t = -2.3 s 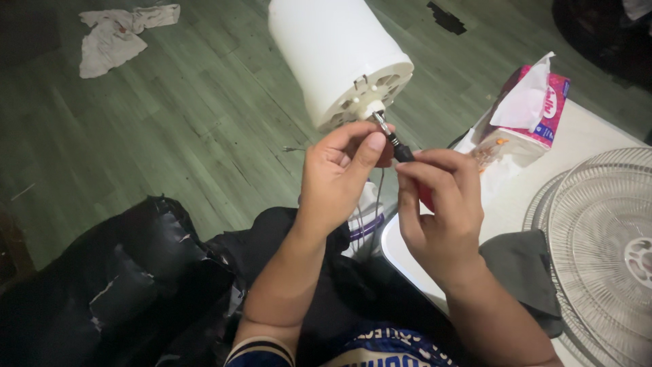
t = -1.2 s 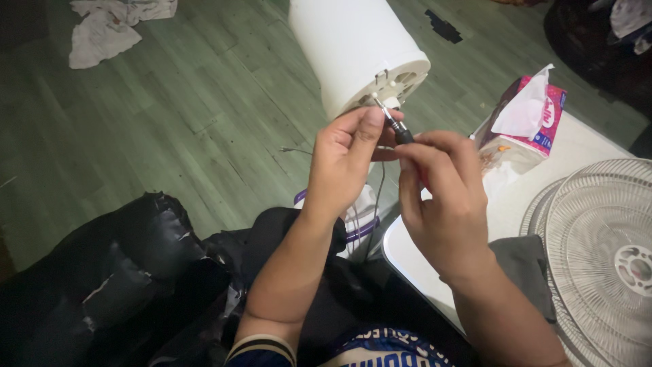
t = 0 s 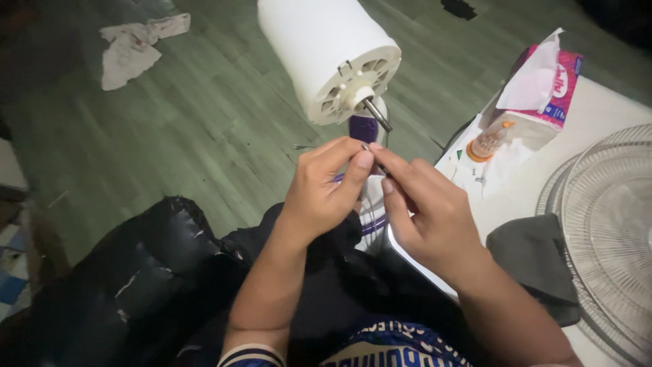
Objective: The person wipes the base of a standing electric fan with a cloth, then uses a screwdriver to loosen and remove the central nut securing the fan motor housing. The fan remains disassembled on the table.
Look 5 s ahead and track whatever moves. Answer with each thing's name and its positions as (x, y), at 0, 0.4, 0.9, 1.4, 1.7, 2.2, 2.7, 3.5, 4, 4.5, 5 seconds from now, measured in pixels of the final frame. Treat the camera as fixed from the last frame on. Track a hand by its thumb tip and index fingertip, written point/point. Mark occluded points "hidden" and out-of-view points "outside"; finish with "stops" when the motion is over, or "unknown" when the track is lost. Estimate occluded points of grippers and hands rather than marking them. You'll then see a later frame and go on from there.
red and black screwdriver: (391, 178) (406, 169) (421, 144) (390, 105) (385, 90) (397, 70) (388, 64) (415, 72) (419, 103) (415, 105) (408, 110)
white and purple standing fan: (332, 59) (332, 59) (335, 43) (343, 38) (348, 36) (357, 33) (353, 39) (354, 25) (344, 14) (344, 13) (350, 17)
left hand: (370, 155)/(371, 159) (357, 151)/(326, 125) (350, 103)/(317, 64) (349, 93)/(317, 42) (343, 91)/(317, 25) (347, 67)/(322, 2) (350, 58)/(318, 8) (345, 60)/outside (331, 52)/outside (332, 52)/outside (331, 57)/outside
right hand: (386, 183)/(376, 146) (400, 174)/(393, 137) (417, 151)/(411, 115) (391, 115)/(383, 77) (384, 94)/(376, 58) (389, 67)/(386, 33) (382, 62)/(378, 32) (410, 77)/(413, 43) (412, 106)/(411, 73) (411, 109)/(408, 77) (405, 116)/(400, 87)

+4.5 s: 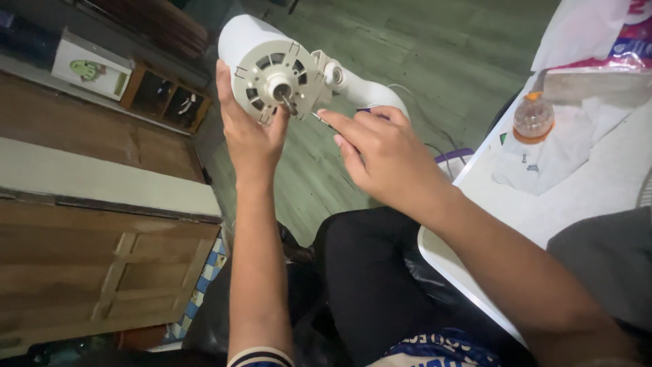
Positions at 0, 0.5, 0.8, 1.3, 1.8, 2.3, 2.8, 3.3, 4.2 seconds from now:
red and black screwdriver: (344, 137) (344, 142) (339, 145) (324, 158) (325, 151) stops
left hand: (288, 101)/(221, 67) (292, 104)/(231, 62) (299, 108)/(240, 67) (299, 108)/(237, 70) (294, 111)/(237, 71) (291, 109)/(233, 71) (290, 112)/(232, 67) (295, 110)/(234, 72) (292, 112)/(235, 75)
right hand: (342, 142)/(323, 115) (343, 148)/(325, 124) (337, 153)/(319, 127) (320, 162)/(301, 135) (323, 155)/(307, 129) (319, 159)/(301, 131) (321, 157)/(303, 131) (324, 156)/(306, 129) (325, 153)/(308, 127)

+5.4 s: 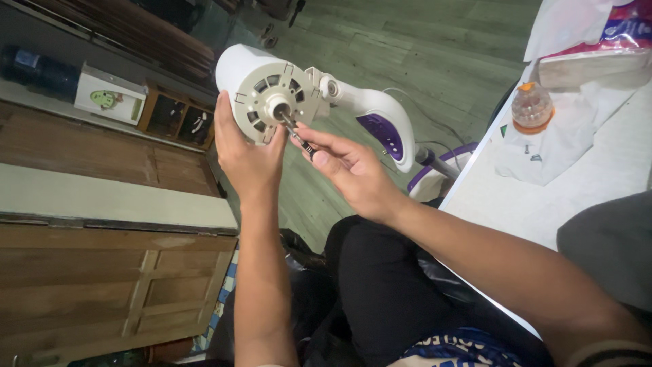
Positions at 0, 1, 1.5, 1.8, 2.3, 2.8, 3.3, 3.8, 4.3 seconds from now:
red and black screwdriver: (315, 156) (319, 156) (324, 151) (324, 151) (327, 151) (323, 155) (321, 162) (328, 152) (337, 142)
white and purple standing fan: (267, 94) (269, 91) (272, 87) (271, 86) (272, 84) (272, 88) (266, 97) (272, 84) (276, 79)
left hand: (282, 123)/(224, 91) (282, 119)/(226, 90) (284, 114)/(227, 82) (287, 114)/(228, 81) (293, 114)/(229, 80) (288, 121)/(229, 92) (288, 124)/(226, 102) (288, 112)/(227, 80) (291, 108)/(230, 73)
right hand: (318, 156)/(301, 132) (321, 151)/(301, 130) (325, 145)/(305, 122) (325, 145)/(305, 122) (329, 146)/(307, 124) (325, 149)/(303, 131) (321, 156)/(300, 137) (332, 147)/(309, 126) (342, 133)/(317, 113)

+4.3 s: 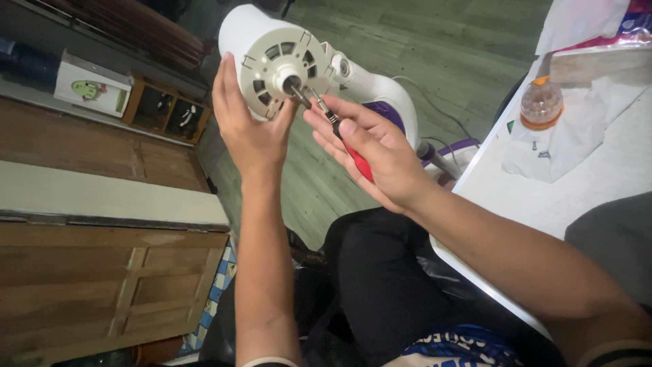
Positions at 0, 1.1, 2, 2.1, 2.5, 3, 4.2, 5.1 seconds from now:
red and black screwdriver: (342, 133) (337, 143) (369, 131) (370, 132) (368, 133) (368, 105) (338, 94) (326, 87)
white and purple standing fan: (277, 63) (273, 79) (299, 56) (307, 63) (313, 69) (297, 68) (237, 68) (236, 69)
left hand: (291, 95)/(228, 54) (290, 109)/(227, 77) (317, 85)/(254, 41) (319, 80)/(257, 41) (319, 72)/(268, 50) (307, 87)/(243, 54) (293, 116)/(209, 84) (294, 114)/(211, 90)
right hand: (348, 124)/(321, 101) (341, 137)/(315, 114) (374, 127)/(352, 103) (374, 129)/(353, 107) (368, 129)/(353, 110) (366, 106)/(355, 84) (333, 98)/(326, 74) (314, 97)/(311, 74)

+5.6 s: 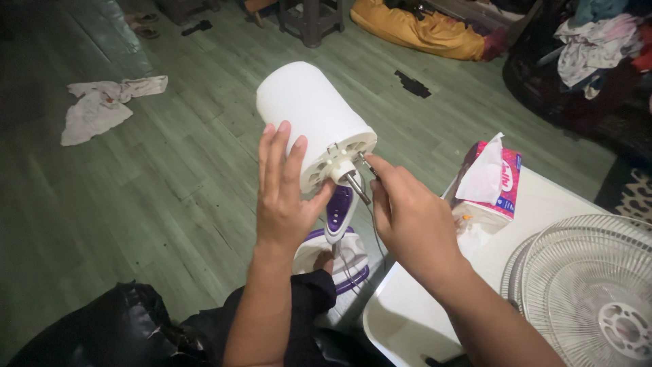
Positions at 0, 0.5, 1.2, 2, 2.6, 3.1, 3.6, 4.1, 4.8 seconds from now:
red and black screwdriver: (379, 177) (381, 174) (377, 167) (381, 165) (381, 176) (384, 167) (385, 164) (390, 163) (378, 162)
left hand: (331, 179)/(303, 138) (334, 180)/(313, 140) (331, 174)/(300, 132) (335, 170)/(302, 128) (335, 169)/(302, 127) (331, 168)/(297, 127) stops
right hand: (373, 188)/(370, 159) (373, 188)/(370, 158) (370, 172)/(373, 162) (385, 172)/(391, 162) (383, 188)/(397, 169) (386, 175)/(399, 167) (388, 168)/(404, 160) (394, 176)/(405, 162) (383, 174)/(398, 167)

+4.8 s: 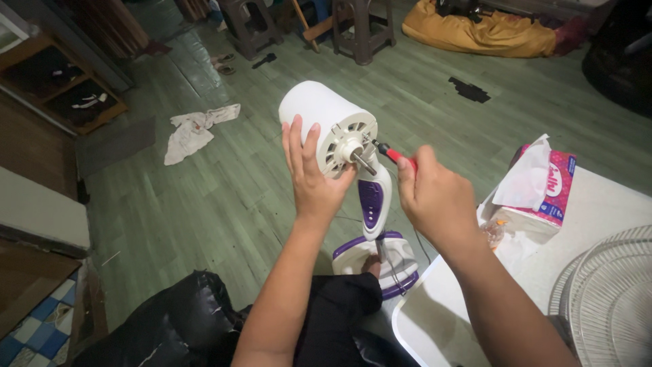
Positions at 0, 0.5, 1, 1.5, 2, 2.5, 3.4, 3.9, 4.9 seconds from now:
right hand: (398, 166)/(415, 161) (393, 169)/(416, 148) (400, 163)/(419, 152) (398, 173)/(420, 148) (403, 165)/(419, 155) (398, 174)/(419, 151) (402, 168)/(419, 164) (395, 170)/(420, 150) (402, 168)/(422, 150)

